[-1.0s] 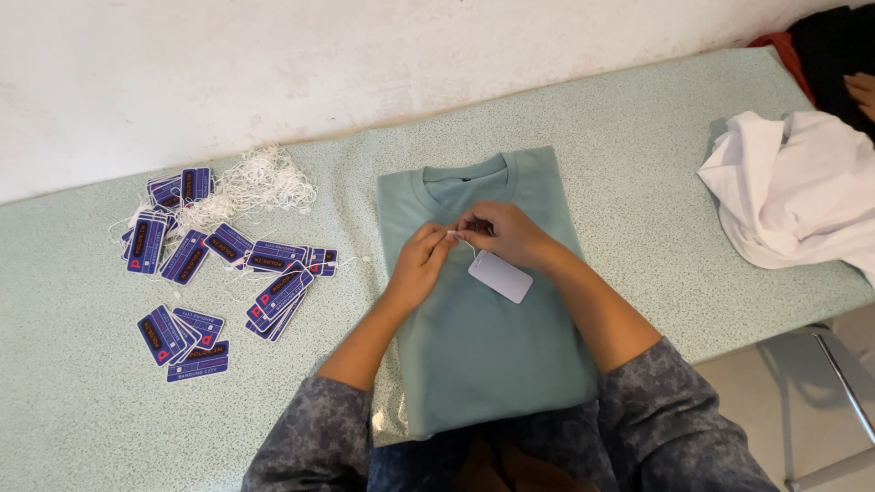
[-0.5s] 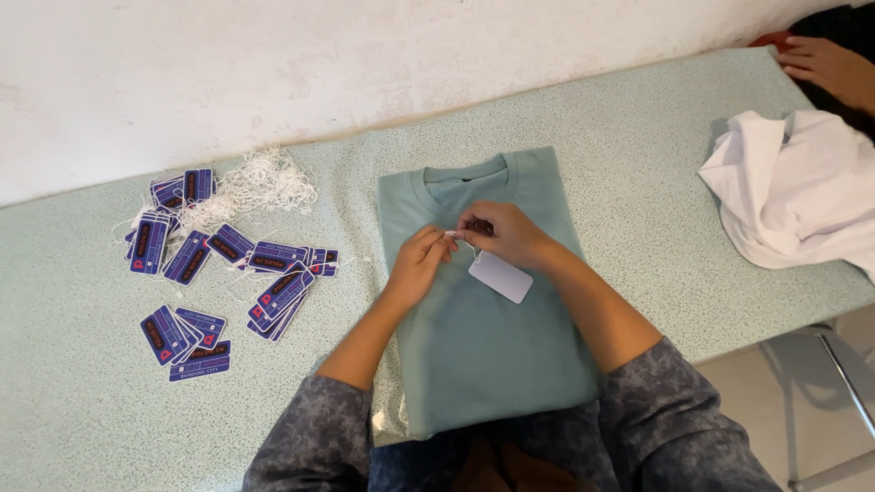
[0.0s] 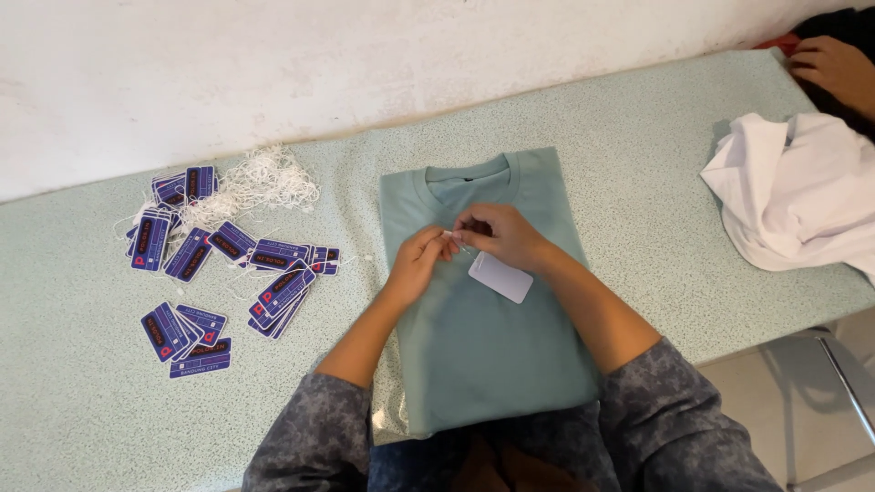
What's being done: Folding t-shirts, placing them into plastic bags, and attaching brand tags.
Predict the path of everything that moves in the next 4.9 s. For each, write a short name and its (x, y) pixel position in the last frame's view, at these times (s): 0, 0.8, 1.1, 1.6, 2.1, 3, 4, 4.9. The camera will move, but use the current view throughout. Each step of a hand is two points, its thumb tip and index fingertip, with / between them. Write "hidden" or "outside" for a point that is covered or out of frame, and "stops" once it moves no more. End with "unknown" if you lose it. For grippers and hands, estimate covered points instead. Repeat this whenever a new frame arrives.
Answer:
blue brand tag with white back and string: (500, 277) (489, 271) (471, 259) (462, 271) (511, 274) (499, 285) (501, 288) (506, 289)
left hand: (444, 234)/(457, 249) (479, 265)/(461, 250) (466, 253)/(461, 232) (469, 265)/(461, 241) (505, 288)/(501, 266) (491, 290)/(487, 266) (495, 300)/(499, 284) (492, 294)/(495, 270)
right hand: (458, 234)/(456, 234) (464, 214)/(458, 207) (495, 181)/(489, 176) (496, 181)/(492, 176) (501, 178)/(500, 171) (482, 221)/(480, 213) (477, 221)/(477, 214) (471, 223)/(472, 213)

